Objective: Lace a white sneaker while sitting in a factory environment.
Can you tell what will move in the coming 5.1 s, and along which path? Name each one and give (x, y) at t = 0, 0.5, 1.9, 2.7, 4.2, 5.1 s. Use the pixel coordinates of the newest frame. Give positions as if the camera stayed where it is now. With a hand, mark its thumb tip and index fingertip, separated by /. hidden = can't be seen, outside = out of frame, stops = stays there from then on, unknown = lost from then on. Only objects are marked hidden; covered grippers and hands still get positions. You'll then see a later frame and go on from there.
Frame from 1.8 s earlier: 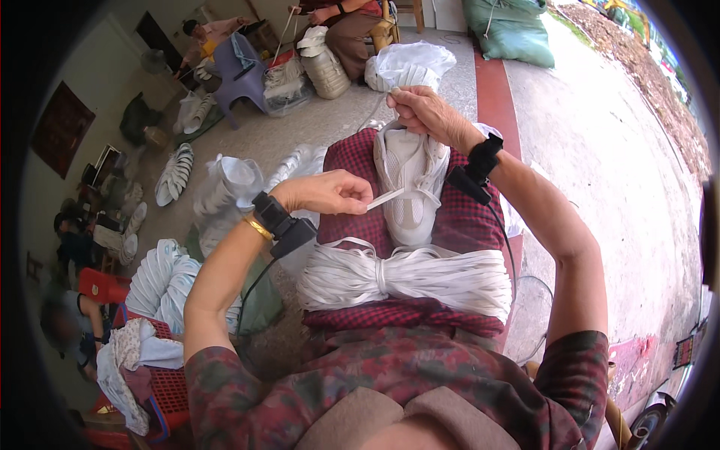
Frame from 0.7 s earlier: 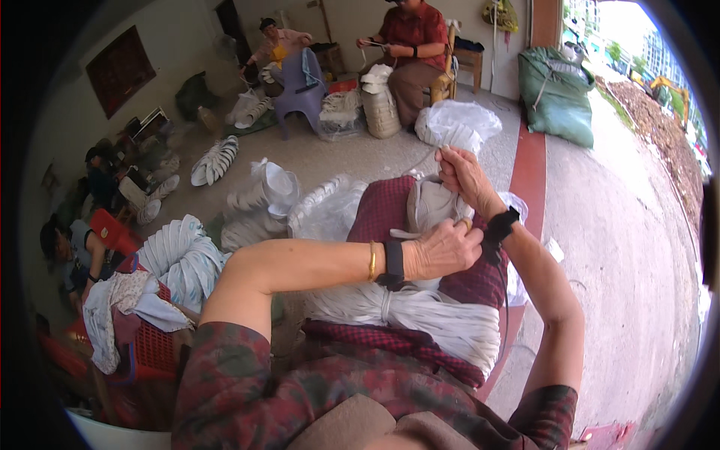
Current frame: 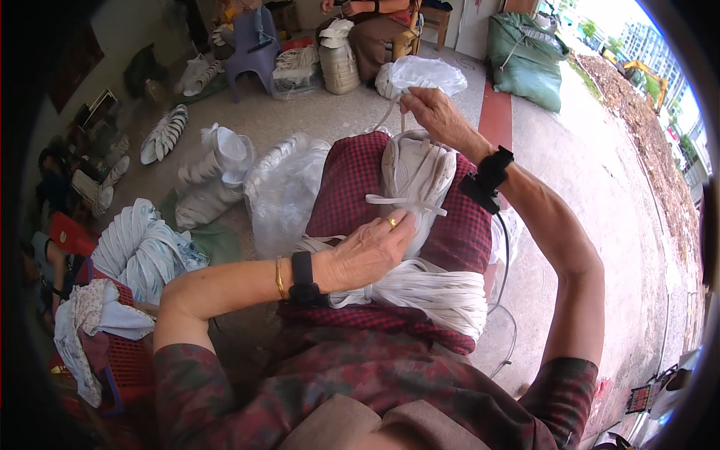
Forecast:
white flat shoelace: (407, 202) (428, 162) (414, 189) (422, 195) (415, 191) (373, 190)
left hand: (390, 255)/(409, 231) (390, 216)/(400, 211) (273, 118)/(279, 125) (395, 180)/(376, 177) (332, 161)/(331, 158) unknown
right hand: (405, 91)/(406, 108) outside/(422, 2) (648, 128)/(646, 131) (445, 190)/(451, 190) (483, 192)/(484, 190) unknown

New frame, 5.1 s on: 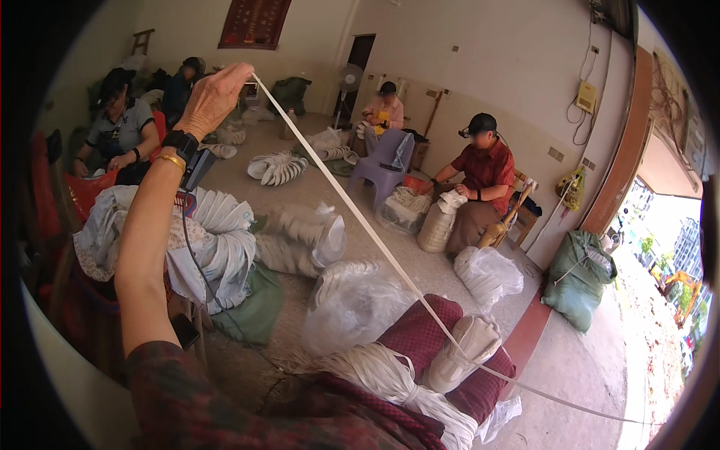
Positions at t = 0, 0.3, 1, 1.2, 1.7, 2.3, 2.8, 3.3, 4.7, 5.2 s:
white flat shoelace: (450, 340) (455, 342) (453, 368) (454, 355) (451, 361) (451, 360) (456, 362) (456, 363) (468, 363) (461, 349)
left hand: (244, 79)/(248, 70) (226, 61)/(236, 45) (450, 317)/(453, 316) (444, 323)/(443, 322) (439, 342)/(438, 340) (440, 342)/(437, 340) (445, 342)/(462, 339) (436, 339)/(443, 341) (500, 312)/(498, 326) (361, 191)/(364, 193)

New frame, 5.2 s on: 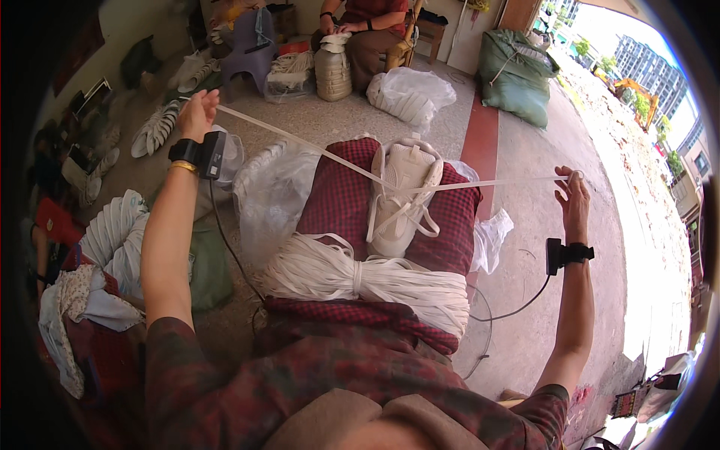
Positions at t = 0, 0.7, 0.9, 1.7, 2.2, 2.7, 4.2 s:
left hand: (209, 90)/(216, 89) (381, 212)/(367, 208) (387, 195)/(361, 187) (380, 208)/(381, 179) (380, 208)/(380, 180) (381, 202)/(379, 179) (339, 166)/(344, 149)
right hand: (573, 171)/(555, 169) (437, 197)/(441, 201) (450, 190)/(454, 202) (435, 255)/(427, 244) (444, 215)/(440, 211) (444, 243)/(435, 234) (438, 197)/(434, 183)

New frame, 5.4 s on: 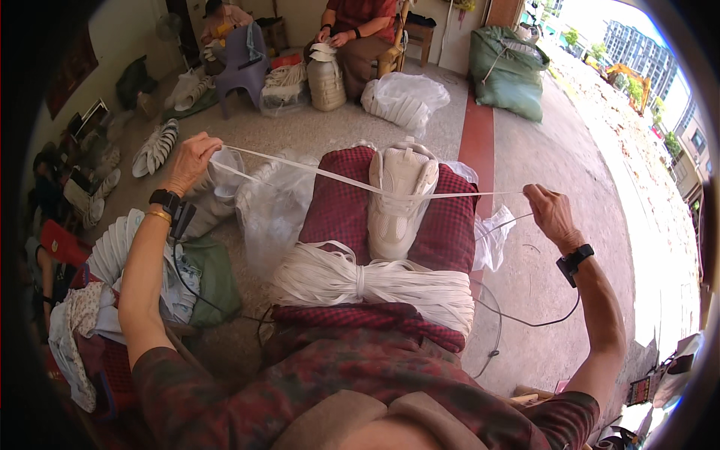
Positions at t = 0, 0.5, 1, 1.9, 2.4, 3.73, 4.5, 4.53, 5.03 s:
white flat shoelace: (399, 197) (396, 205) (394, 201) (393, 203) (394, 202) (410, 199) (393, 191) (391, 193) (378, 176)
left hand: (216, 146)/(217, 141) (62, 149)/(64, 137) (274, 118)/(278, 109) (371, 189)/(369, 187) (377, 195)/(375, 192) (430, 159)/(427, 165) (320, 116)/(332, 125) (309, 115)/(321, 124) (315, 103)/(328, 112)
right hand: (531, 195)/(531, 191) (695, 226)/(697, 211) (461, 194)/(460, 195) (421, 203)/(435, 195) (420, 201)/(432, 191) (445, 127)/(433, 141) (498, 149)/(485, 159) (512, 149)/(498, 157) (383, 177)/(398, 175)

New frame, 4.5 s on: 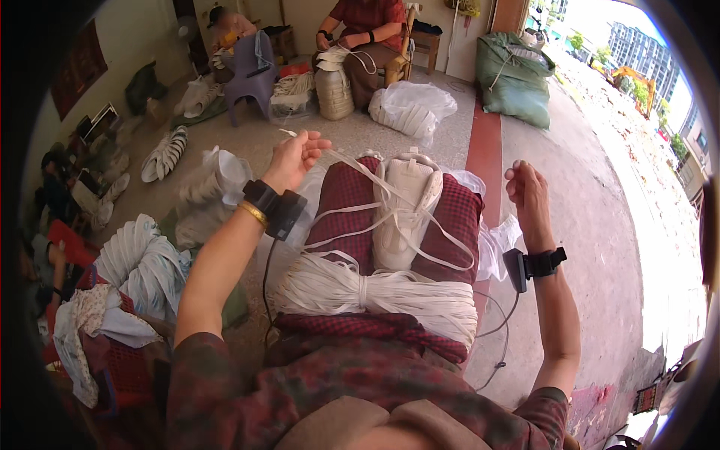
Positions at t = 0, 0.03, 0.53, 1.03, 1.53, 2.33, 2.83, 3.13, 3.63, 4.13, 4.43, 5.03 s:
white flat shoelace: (398, 202) (396, 205) (384, 188) (404, 209) (408, 204) (405, 197) (404, 200) (397, 200) (393, 198) (398, 199) (398, 202) (394, 206)
left hand: (327, 128)/(339, 137) (316, 128)/(329, 136) (323, 115)/(335, 124) (285, 164)/(277, 155) (386, 221)/(375, 209) (372, 207)/(370, 192) (371, 191)/(366, 190) (362, 194)/(358, 195) (289, 170)/(287, 173) (361, 196)/(367, 178) (384, 197)/(385, 177) (394, 219)/(393, 181)
right hand: (502, 161)/(489, 171) (515, 160)/(501, 169) (389, 189)/(403, 187) (533, 201)/(538, 210) (434, 200)/(447, 216) (458, 213)/(451, 196) (427, 226)/(429, 224) (425, 218)/(420, 209) (431, 216)/(422, 194) (434, 209)/(425, 191) (420, 214)/(419, 205) (409, 224)/(412, 216)

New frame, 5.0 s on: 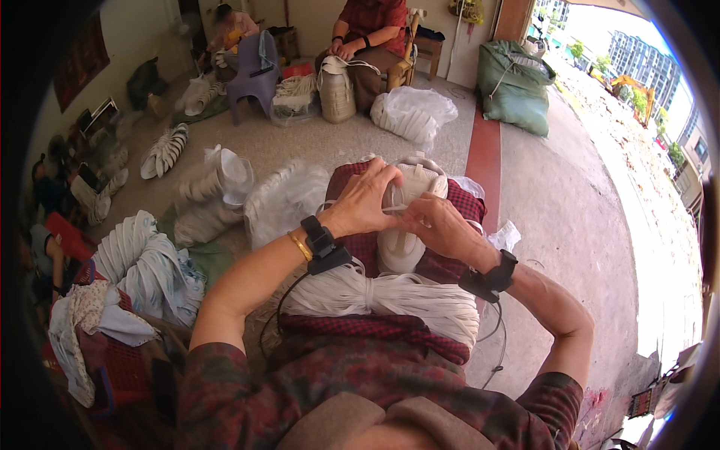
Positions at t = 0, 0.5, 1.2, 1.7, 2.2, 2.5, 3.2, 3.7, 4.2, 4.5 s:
white flat shoelace: (396, 208) (414, 209) (403, 210) (407, 207) (397, 201) (400, 204) (409, 203) (417, 208) (423, 209) (429, 204)
left hand: (396, 221)/(396, 184) (397, 223)/(397, 186) (399, 224)/(397, 185) (387, 198)/(374, 193) (347, 178)/(344, 171) (387, 197)/(381, 182) (388, 197)/(374, 197) (389, 200)/(379, 201) (396, 201)/(386, 201) (398, 197)/(387, 197)
right hand: (411, 227)/(415, 218) (458, 199)/(456, 185) (433, 224)/(428, 218) (439, 218)/(427, 197) (433, 215)/(430, 204) (423, 212)/(420, 201) (444, 206)/(430, 189) (458, 213)/(455, 205) (465, 211)/(461, 208) (466, 207)/(462, 205)

